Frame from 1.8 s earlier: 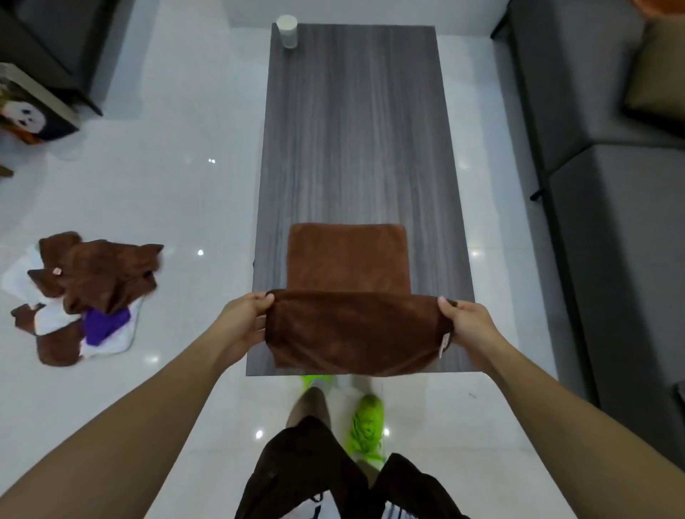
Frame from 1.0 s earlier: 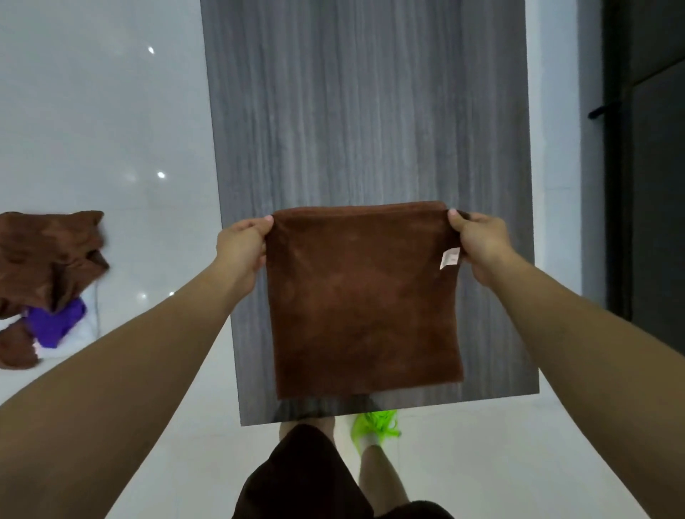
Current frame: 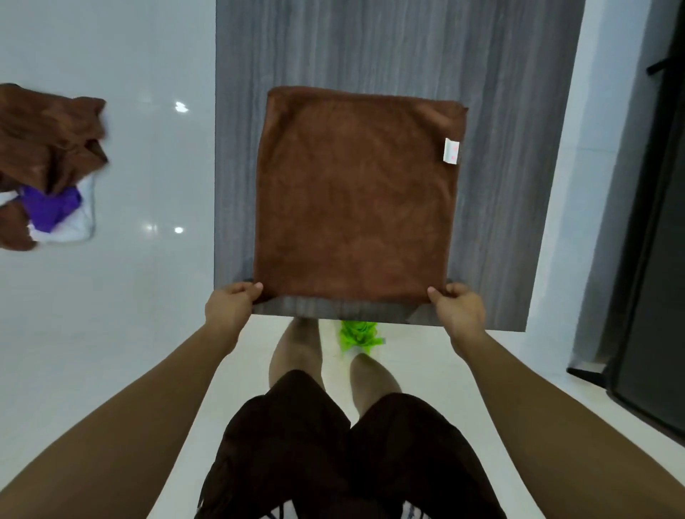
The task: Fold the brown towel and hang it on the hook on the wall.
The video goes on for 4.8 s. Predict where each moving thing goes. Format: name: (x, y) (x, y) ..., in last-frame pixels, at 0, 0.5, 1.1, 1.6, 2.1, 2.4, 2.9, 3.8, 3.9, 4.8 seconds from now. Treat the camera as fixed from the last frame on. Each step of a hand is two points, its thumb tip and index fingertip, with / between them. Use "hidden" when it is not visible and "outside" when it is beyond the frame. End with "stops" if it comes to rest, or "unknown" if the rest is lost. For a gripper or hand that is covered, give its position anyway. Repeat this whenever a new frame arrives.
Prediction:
brown towel: (356, 198) (327, 256) outside outside hidden hidden hidden hidden hidden hidden
left hand: (261, 282)/(259, 290) (249, 334)/(239, 339) outside outside unknown
right hand: (430, 286)/(436, 290) (427, 320)/(435, 318) (180, 419)/(178, 407) outside unknown

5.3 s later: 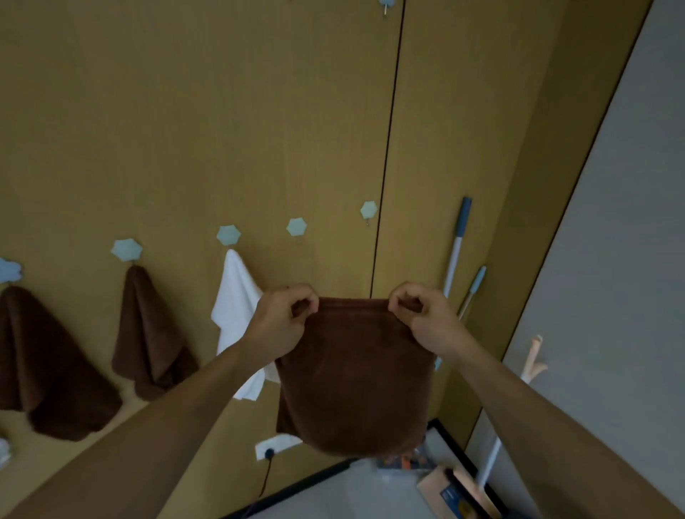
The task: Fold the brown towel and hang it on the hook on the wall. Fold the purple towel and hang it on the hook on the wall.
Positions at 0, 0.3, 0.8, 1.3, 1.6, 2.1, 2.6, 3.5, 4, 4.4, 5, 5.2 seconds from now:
brown towel: (356, 377) (330, 312) (308, 279) (320, 274) (322, 275) (321, 276) (310, 277) (301, 294) hidden hidden hidden hidden
left hand: (298, 312)/(311, 314) (282, 284)/(307, 272) (267, 258)/(283, 232) (287, 263)/(294, 247) (292, 270)/(300, 254) (301, 282)/(303, 295) (300, 303)/(303, 296) (437, 423)/(445, 409) unknown
right hand: (397, 307)/(393, 311) (369, 278)/(338, 272) (329, 246)/(306, 228) (321, 262)/(305, 245) (312, 265)/(300, 249) (319, 282)/(317, 290) (318, 296)/(311, 288) (472, 464)/(489, 438) unknown

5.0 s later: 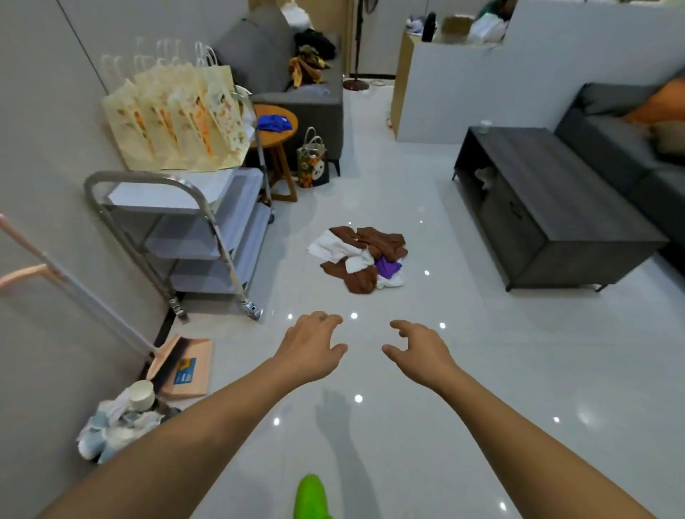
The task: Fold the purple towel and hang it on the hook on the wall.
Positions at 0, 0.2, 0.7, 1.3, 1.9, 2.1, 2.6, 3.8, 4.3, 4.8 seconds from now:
purple towel: (387, 268) (387, 268) (387, 268) (387, 268) (387, 268) (387, 268) (387, 268) (379, 227) (391, 155) (432, 140)
left hand: (345, 342)/(338, 314) (349, 303)/(344, 282) (389, 243)/(384, 231) (390, 208)/(385, 203) (364, 194)/(361, 196) (358, 214)/(353, 217) (361, 261)/(358, 263) (386, 207)/(380, 208) (397, 108)/(394, 118) (446, 73)/(442, 85)
right hand: (384, 344)/(393, 320) (382, 313)/(391, 295) (422, 248)/(427, 243) (421, 214)/(423, 215) (398, 199)/(402, 204) (393, 218)/(395, 223) (396, 265)/(399, 270) (388, 196)/(383, 202) (404, 123)/(403, 122) (446, 90)/(446, 90)

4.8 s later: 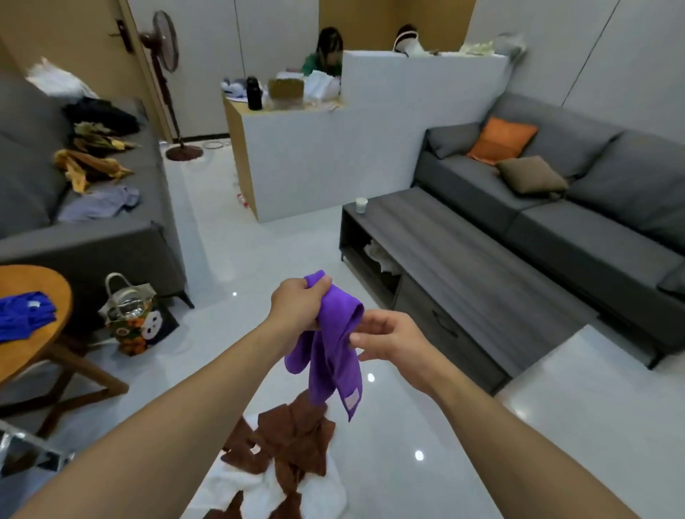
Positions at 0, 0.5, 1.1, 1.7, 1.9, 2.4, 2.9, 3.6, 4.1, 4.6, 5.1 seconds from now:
purple towel: (332, 342) (489, 384) outside (652, 333) (681, 290) (664, 253) (623, 237) (563, 232) (508, 186) (503, 173) (526, 269)
left hand: (328, 272)/(326, 292) (561, 309)/(551, 290) outside outside outside outside outside (587, 149)/(585, 148) (508, 106)/(507, 111) (513, 135)/(510, 141) (538, 264)/(532, 271)
right hand: (349, 336)/(345, 324) (543, 293)/(538, 301) outside outside outside outside outside (662, 162)/(643, 162) (577, 112)/(575, 110) (579, 132)/(578, 134) (593, 242)/(596, 244)

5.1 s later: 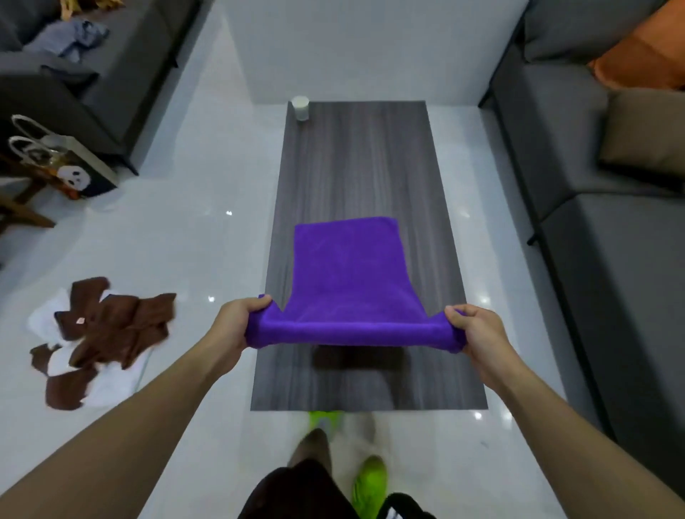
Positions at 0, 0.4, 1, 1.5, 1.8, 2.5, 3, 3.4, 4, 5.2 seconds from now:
purple towel: (351, 294) (353, 330) (344, 287) (345, 291) (347, 297) (353, 308) (352, 339) (304, 378) outside hidden
left hand: (271, 300)/(272, 306) (275, 343)/(275, 350) (285, 255)/(289, 261) (295, 252)/(297, 258) (298, 281)/(296, 285) (299, 374)/(298, 379) (292, 408)/(289, 414) (236, 451)/(227, 461) outside unknown
right hand: (444, 312)/(441, 319) (438, 346)/(437, 352) (400, 251)/(400, 255) (391, 236)/(390, 238) (398, 279)/(404, 279) (421, 361)/(421, 370) (425, 389)/(426, 394) (390, 394)/(389, 391) outside unknown

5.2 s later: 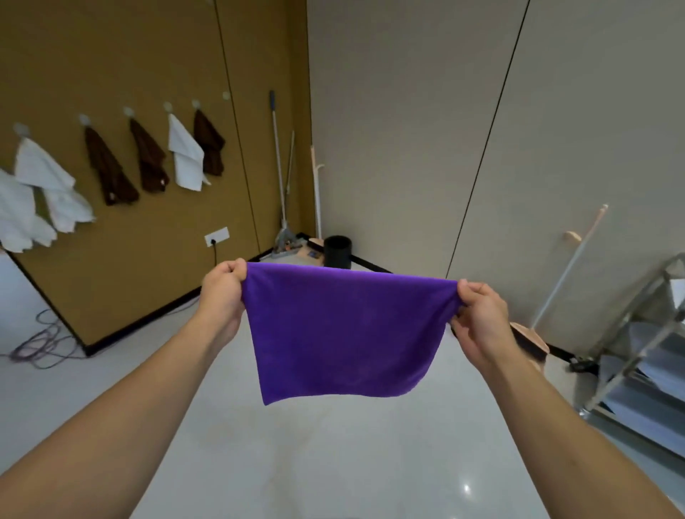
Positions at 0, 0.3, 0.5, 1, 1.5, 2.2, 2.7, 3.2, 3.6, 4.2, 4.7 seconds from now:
purple towel: (345, 332) (350, 297) (345, 271) (335, 184) (323, 167) (310, 137) (272, 118) (254, 124) (242, 117) (237, 126) (234, 129)
left hand: (243, 272)/(249, 273) (264, 229)/(271, 233) (300, 184)/(288, 207) (303, 143)/(303, 149) (294, 121)/(297, 124) (279, 110)/(291, 108) (244, 98)/(256, 95) (230, 105)/(237, 97) (222, 104)/(225, 95) (227, 115)/(227, 109) (228, 120)/(229, 132)
right hand: (459, 285)/(460, 288) (425, 226)/(424, 230) (383, 186)/(398, 198) (359, 144)/(360, 145) (339, 118)/(340, 121) (318, 105)/(317, 104) (283, 94)/(275, 95) (260, 102)/(250, 99) (246, 101)/(236, 95) (238, 116)/(231, 110) (237, 126)/(236, 129)

